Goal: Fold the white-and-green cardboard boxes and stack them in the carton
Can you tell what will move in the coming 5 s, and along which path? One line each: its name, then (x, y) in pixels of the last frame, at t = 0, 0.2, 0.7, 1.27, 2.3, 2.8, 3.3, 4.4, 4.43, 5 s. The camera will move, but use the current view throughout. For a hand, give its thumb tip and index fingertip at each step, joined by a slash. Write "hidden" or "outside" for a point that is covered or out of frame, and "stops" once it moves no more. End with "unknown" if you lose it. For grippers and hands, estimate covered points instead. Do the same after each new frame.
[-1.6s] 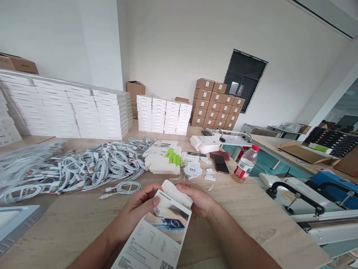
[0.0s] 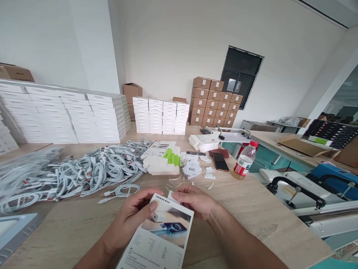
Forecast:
white-and-green charger box: (159, 235) (160, 237) (169, 219) (166, 192) hidden hidden (157, 195) (160, 172) (160, 172) (164, 202)
plastic tray with charger and cable: (13, 234) (13, 234) (13, 234) (13, 234) (13, 234) outside (137, 169) (189, 168) (190, 168) hidden
left hand: (158, 201)/(163, 195) (159, 202)/(163, 197) (159, 186)/(159, 183) (143, 182)/(147, 180) unknown
right hand: (173, 195)/(175, 200) (171, 197)/(174, 201) (193, 174)/(188, 174) (204, 162)/(202, 161) (54, 258)/(29, 252) outside (131, 176)/(142, 151) (191, 168)/(192, 159) (190, 168)/(193, 158) (185, 174)/(187, 161)

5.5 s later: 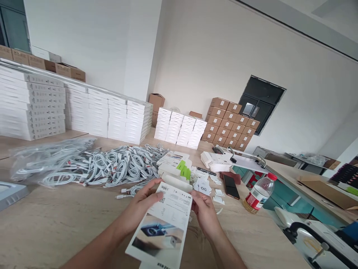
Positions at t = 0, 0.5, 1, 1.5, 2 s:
white-and-green charger box: (163, 223) (159, 231) (163, 236) (160, 236) (156, 229)
left hand: (165, 192)/(165, 179) (168, 201)/(171, 192) (171, 206)/(172, 191) (168, 204)/(171, 194) (162, 194)/(163, 186)
right hand: (192, 190)/(185, 192) (186, 197)/(185, 198) (181, 204)/(180, 208) (183, 204)/(179, 208) (184, 202)/(175, 196)

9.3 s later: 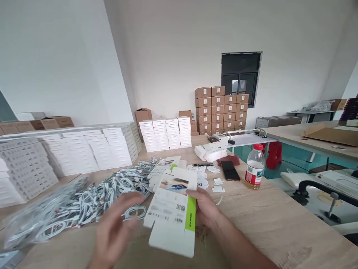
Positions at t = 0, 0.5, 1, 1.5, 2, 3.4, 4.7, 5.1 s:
white-and-green charger box: (172, 209) (141, 265) outside outside (117, 252) outside stops
small white hang tab: (183, 221) (183, 221) (183, 221) (183, 221) (183, 221) (164, 220) (169, 231) (168, 230)
left hand: (138, 213)/(147, 198) (151, 233)/(162, 213) (157, 239)/(165, 221) (154, 244)/(166, 226) (131, 205)/(138, 184) (163, 222)/(166, 232) (168, 236)/(169, 250) (168, 236)/(164, 252)
right hand: (184, 191)/(183, 187) (171, 224)/(169, 219) (174, 233)/(177, 235) (170, 243)/(171, 244) (191, 200)/(188, 201) (170, 227)/(161, 226) (172, 228)/(174, 241) (170, 232)/(172, 242)

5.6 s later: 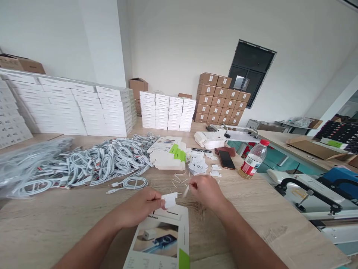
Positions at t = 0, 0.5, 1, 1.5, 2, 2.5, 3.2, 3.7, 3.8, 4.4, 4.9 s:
white-and-green charger box: (161, 241) (161, 241) (151, 233) (148, 233) (151, 231) (147, 232) (152, 231) (142, 223) (152, 220) (157, 210) (154, 207)
small white hang tab: (169, 200) (170, 198) (169, 192) (168, 193) hidden hidden hidden hidden hidden hidden hidden
left hand: (167, 202)/(160, 214) (168, 200)/(160, 211) (162, 197)/(165, 188) (162, 190)/(163, 192) (167, 193)/(166, 189) (166, 193)/(164, 192) (168, 192)/(159, 196) (148, 172)/(176, 178) (150, 173)/(178, 178) (162, 178)/(176, 186) (158, 172)/(161, 177)
right hand: (196, 186)/(193, 192) (180, 190)/(175, 186) (180, 190)/(176, 194) (180, 194)/(178, 202) (177, 197)/(175, 182) (177, 195)/(175, 180) (177, 192)/(177, 188) (188, 176)/(186, 177) (187, 176)/(187, 173) (184, 179)/(182, 176) (177, 191)/(166, 197)

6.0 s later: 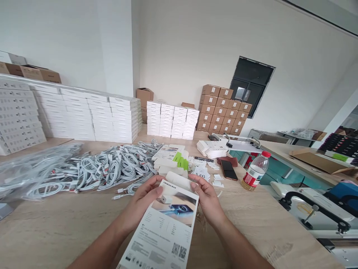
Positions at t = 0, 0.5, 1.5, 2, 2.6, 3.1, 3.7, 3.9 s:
white-and-green charger box: (164, 226) (161, 226) (167, 229) (165, 230) (161, 222) (158, 229) (166, 230) (172, 235)
small white hang tab: hidden hidden (187, 192) (186, 193) (178, 181) (181, 193) (183, 190) (179, 197)
left hand: (165, 184)/(167, 178) (167, 188)/(170, 186) (171, 193)/(172, 182) (170, 193)/(175, 182) (164, 183)/(164, 179) (166, 191)/(168, 186) (170, 190)/(170, 189) (169, 197)/(170, 197)
right hand: (192, 182)/(188, 179) (187, 189)/(185, 184) (184, 195)/(184, 197) (184, 196)/(185, 198) (189, 186)/(181, 188) (181, 195)/(178, 200) (193, 182)/(186, 190) (199, 178)/(197, 179)

